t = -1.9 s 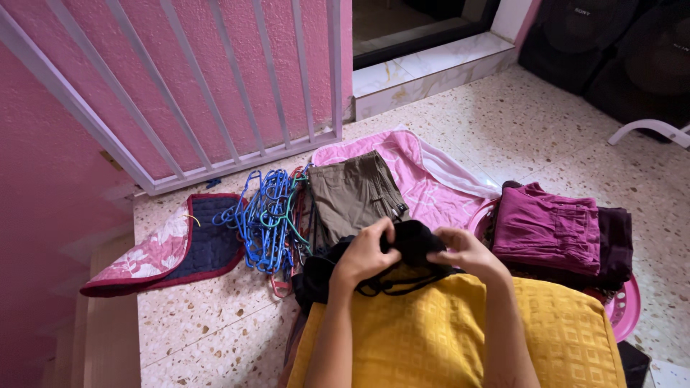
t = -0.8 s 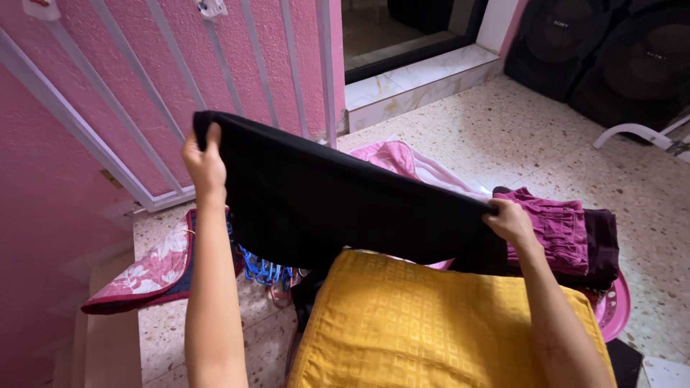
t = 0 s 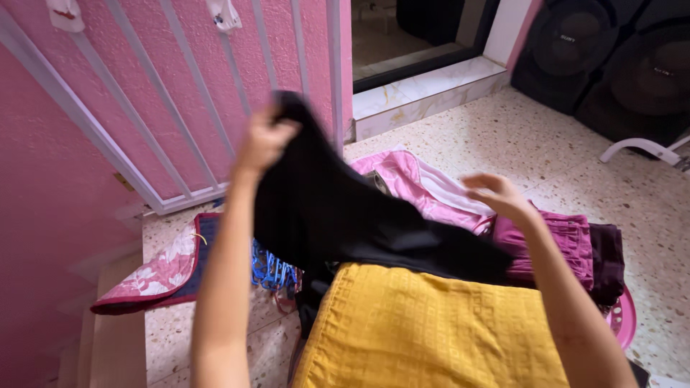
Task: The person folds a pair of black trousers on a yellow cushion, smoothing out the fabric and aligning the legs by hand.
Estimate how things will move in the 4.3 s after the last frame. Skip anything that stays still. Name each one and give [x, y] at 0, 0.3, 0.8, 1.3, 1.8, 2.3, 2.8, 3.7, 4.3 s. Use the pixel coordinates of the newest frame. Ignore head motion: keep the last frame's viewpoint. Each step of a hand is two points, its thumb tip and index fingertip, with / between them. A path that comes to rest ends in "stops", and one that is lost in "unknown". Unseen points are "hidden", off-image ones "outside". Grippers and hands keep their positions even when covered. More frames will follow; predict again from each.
black trousers: [340, 216] [389, 229] [417, 232] [419, 223] [450, 159] [460, 207] [457, 166] [435, 168] [438, 213]
left hand: [294, 122]/[284, 106] [413, 194]/[417, 163] [382, 242]/[380, 227] [368, 163]/[370, 157] [371, 90]/[374, 89] [394, 143]/[382, 127] [355, 87]/[346, 69] [368, 91]/[361, 87] [348, 161]/[342, 156]
right hand: [468, 193]/[465, 182] [412, 189]/[411, 144] [481, 189]/[483, 177] [523, 209]/[510, 205] [636, 116]/[612, 106] [626, 158]/[610, 155] [594, 101]/[609, 78] [567, 88]/[568, 86] [553, 191]/[556, 182]

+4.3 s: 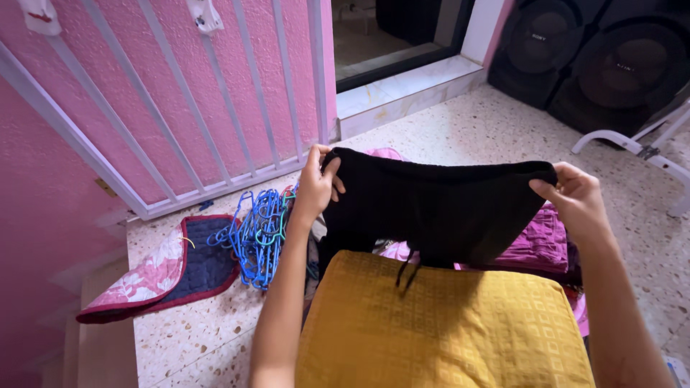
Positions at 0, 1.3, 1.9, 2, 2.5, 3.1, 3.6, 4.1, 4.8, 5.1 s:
black trousers: [426, 210] [438, 228] [394, 321] [389, 328] [427, 324] [419, 325] [419, 323] [420, 323] [420, 326] [423, 310]
left hand: [337, 161]/[331, 156] [346, 187]/[336, 180] [274, 343]/[267, 337] [272, 362]/[272, 355] [382, 323]/[395, 324] [411, 301]/[416, 287] [415, 300]/[422, 294] [408, 310]/[408, 298] [407, 295]/[404, 284] [422, 298]/[415, 281]
right hand: [533, 185]/[536, 176] [547, 213]/[558, 191] outside outside outside [449, 327]/[438, 312] [439, 317]/[438, 287] [438, 307]/[434, 290] [427, 309]/[420, 285] [448, 279]/[446, 254]

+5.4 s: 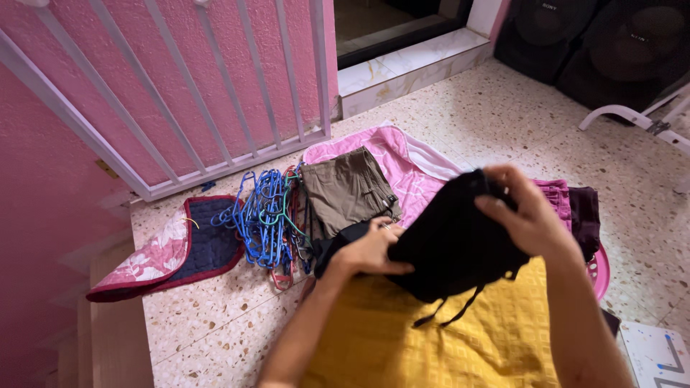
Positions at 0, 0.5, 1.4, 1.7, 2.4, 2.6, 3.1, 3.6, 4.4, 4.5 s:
black trousers: [442, 248] [376, 168] [420, 298] [420, 303] [417, 309] [417, 307] [415, 307] [418, 307] [419, 317] [419, 316]
left hand: [407, 273]/[415, 251] [335, 178]/[336, 160] [398, 256]/[392, 238] [401, 263]/[400, 250] [393, 289]/[391, 283] [392, 282]/[384, 263] [374, 256]/[373, 241] [363, 263]/[362, 258] [344, 294]/[335, 284] [350, 295]/[336, 285]
right hand: [477, 203]/[478, 178] [485, 151]/[477, 125] [536, 292]/[526, 286] [501, 288]/[523, 273] [508, 306]/[522, 281] [508, 308]/[516, 283] [510, 310]/[516, 276] [517, 318]/[511, 276] [524, 326]/[522, 284] [524, 326]/[522, 284]

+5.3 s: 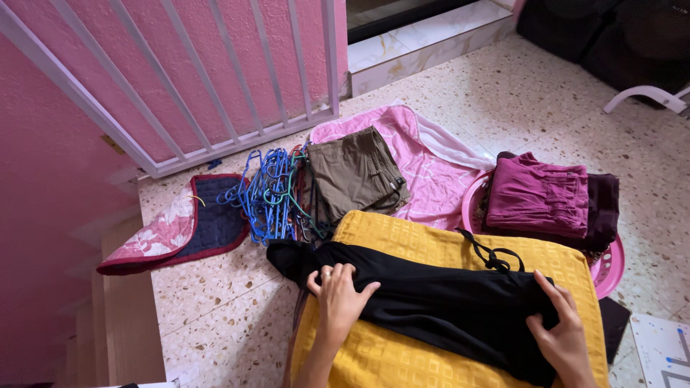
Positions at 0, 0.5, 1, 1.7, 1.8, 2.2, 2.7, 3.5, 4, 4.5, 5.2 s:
black trousers: [420, 302] [411, 301] [406, 283] [395, 268] [396, 275] [462, 325] [439, 309] [432, 287] [433, 290] [439, 293] [439, 294]
left hand: [376, 283]/[353, 274] [360, 252]/[352, 247] [337, 227]/[332, 225] [301, 210]/[299, 205] [298, 210]/[298, 204] [299, 240]/[305, 235] [402, 220]/[403, 216] [415, 212]/[408, 211] [436, 224]/[426, 219] [497, 238]/[489, 234] [477, 232]/[471, 228]
right hand: [533, 315]/[538, 273] [520, 311]/[553, 271] [520, 291]/[527, 264] [509, 280]/[516, 246] [511, 279]/[522, 250] [640, 328]/[660, 291] [594, 294]/[597, 282] [589, 271]/[587, 265] [586, 299]/[616, 293] [602, 289]/[606, 289] [595, 288]/[597, 271]

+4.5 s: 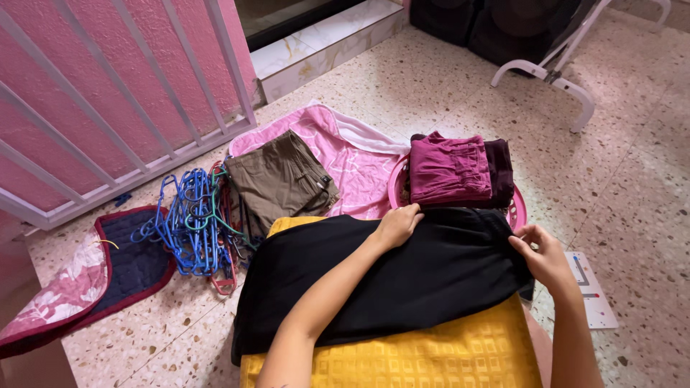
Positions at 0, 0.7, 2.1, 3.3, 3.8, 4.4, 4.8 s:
black trousers: [383, 280] [381, 281] [399, 278] [391, 279] [394, 277] [385, 283] [388, 283]
left hand: [422, 216]/[416, 214] [405, 215]/[401, 212] [516, 321]/[517, 302] [388, 337]/[382, 331] [316, 236]/[311, 228] [335, 336]/[328, 321] [307, 317]/[311, 307]
right hand: [511, 241]/[515, 240] [504, 241]/[502, 227] [536, 242]/[545, 246] [376, 212]/[383, 205] [352, 343]/[326, 329] [356, 337]/[362, 328] [355, 298]/[365, 299]

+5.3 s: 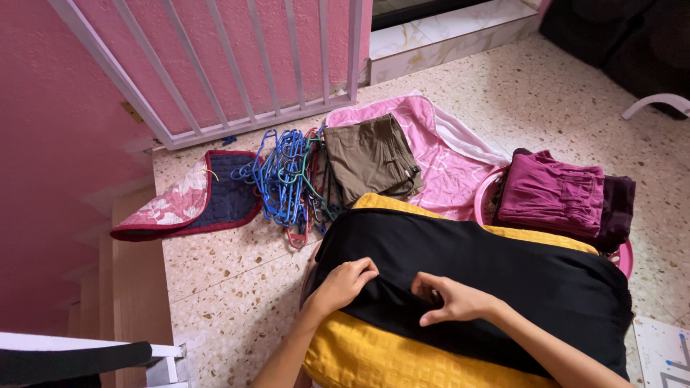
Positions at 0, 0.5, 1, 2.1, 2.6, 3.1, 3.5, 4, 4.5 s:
black trousers: [469, 282] [469, 282] [473, 286] [455, 290] [462, 291] [473, 304] [466, 298] [463, 292] [460, 291]
left hand: [374, 271]/[372, 270] [398, 295]/[399, 284] [368, 287]/[368, 277] [369, 215]/[364, 199] [399, 233]/[396, 212] [418, 253]/[426, 246] [391, 228]/[388, 218] [369, 213]/[371, 204] [368, 229]/[371, 220]
right hand: [420, 315]/[420, 298] [422, 286]/[418, 284] [414, 311]/[420, 302] [538, 257]/[549, 250] [544, 261]/[563, 254] [661, 334]/[674, 337] [600, 277]/[603, 270] [399, 229]/[403, 209] [399, 250]/[400, 244]

